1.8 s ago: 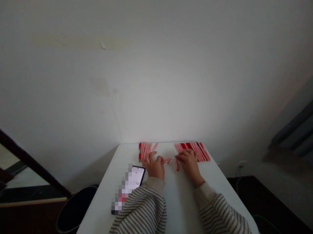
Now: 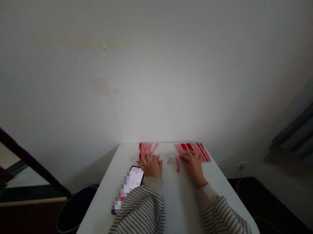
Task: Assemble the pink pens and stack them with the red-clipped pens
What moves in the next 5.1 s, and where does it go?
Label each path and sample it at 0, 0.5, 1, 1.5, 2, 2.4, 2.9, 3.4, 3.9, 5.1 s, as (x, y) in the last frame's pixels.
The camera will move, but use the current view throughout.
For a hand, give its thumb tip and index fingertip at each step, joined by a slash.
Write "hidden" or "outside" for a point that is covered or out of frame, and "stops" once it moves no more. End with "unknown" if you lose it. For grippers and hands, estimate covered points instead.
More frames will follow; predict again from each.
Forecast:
thin white pen refill: (174, 156) (172, 159) (174, 156) (174, 157) (170, 161) (164, 157) stops
left hand: (160, 161)/(157, 158) (162, 160)/(163, 160) (160, 164)/(161, 162) (160, 164)/(161, 161) (164, 165)/(165, 164) (160, 163)/(161, 162) (162, 166)/(161, 161) (160, 169)/(158, 158) (160, 170)/(158, 159) (168, 161)/(168, 162)
right hand: (181, 158)/(179, 157) (181, 158)/(178, 158) (182, 158)/(180, 157) (182, 158)/(180, 157) (179, 159)/(176, 158) (181, 158)/(179, 152) (182, 159)/(182, 151) (183, 160)/(182, 153) (178, 160)/(176, 156) (179, 159)/(176, 158)

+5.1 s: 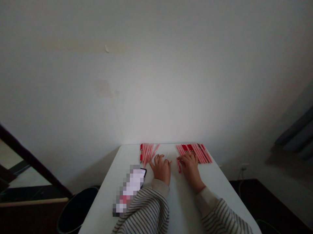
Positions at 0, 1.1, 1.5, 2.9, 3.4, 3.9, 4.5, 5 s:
pink pen grip tube: (179, 166) (176, 163) (177, 164) (179, 161) (179, 159) (176, 162) (176, 161) (181, 159)

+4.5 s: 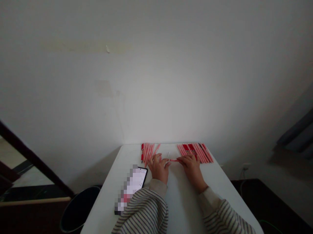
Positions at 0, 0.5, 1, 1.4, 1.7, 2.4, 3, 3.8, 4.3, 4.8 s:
thin white pen refill: (168, 157) (168, 157) (168, 157) (168, 158) (170, 156) (173, 162) (176, 160) (175, 159) (175, 161) (173, 161)
left hand: (169, 162)/(169, 160) (168, 165)/(166, 163) (167, 165)/(165, 163) (165, 164)/(165, 164) (164, 163)/(165, 162) (169, 163)/(168, 162) (163, 162)/(164, 163) (162, 161)/(164, 162) (163, 162)/(166, 162) (166, 160)/(168, 160)

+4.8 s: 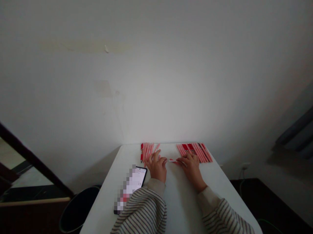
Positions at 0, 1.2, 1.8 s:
left hand: (165, 160)/(167, 160) (160, 160)/(161, 159) (160, 160)/(162, 159)

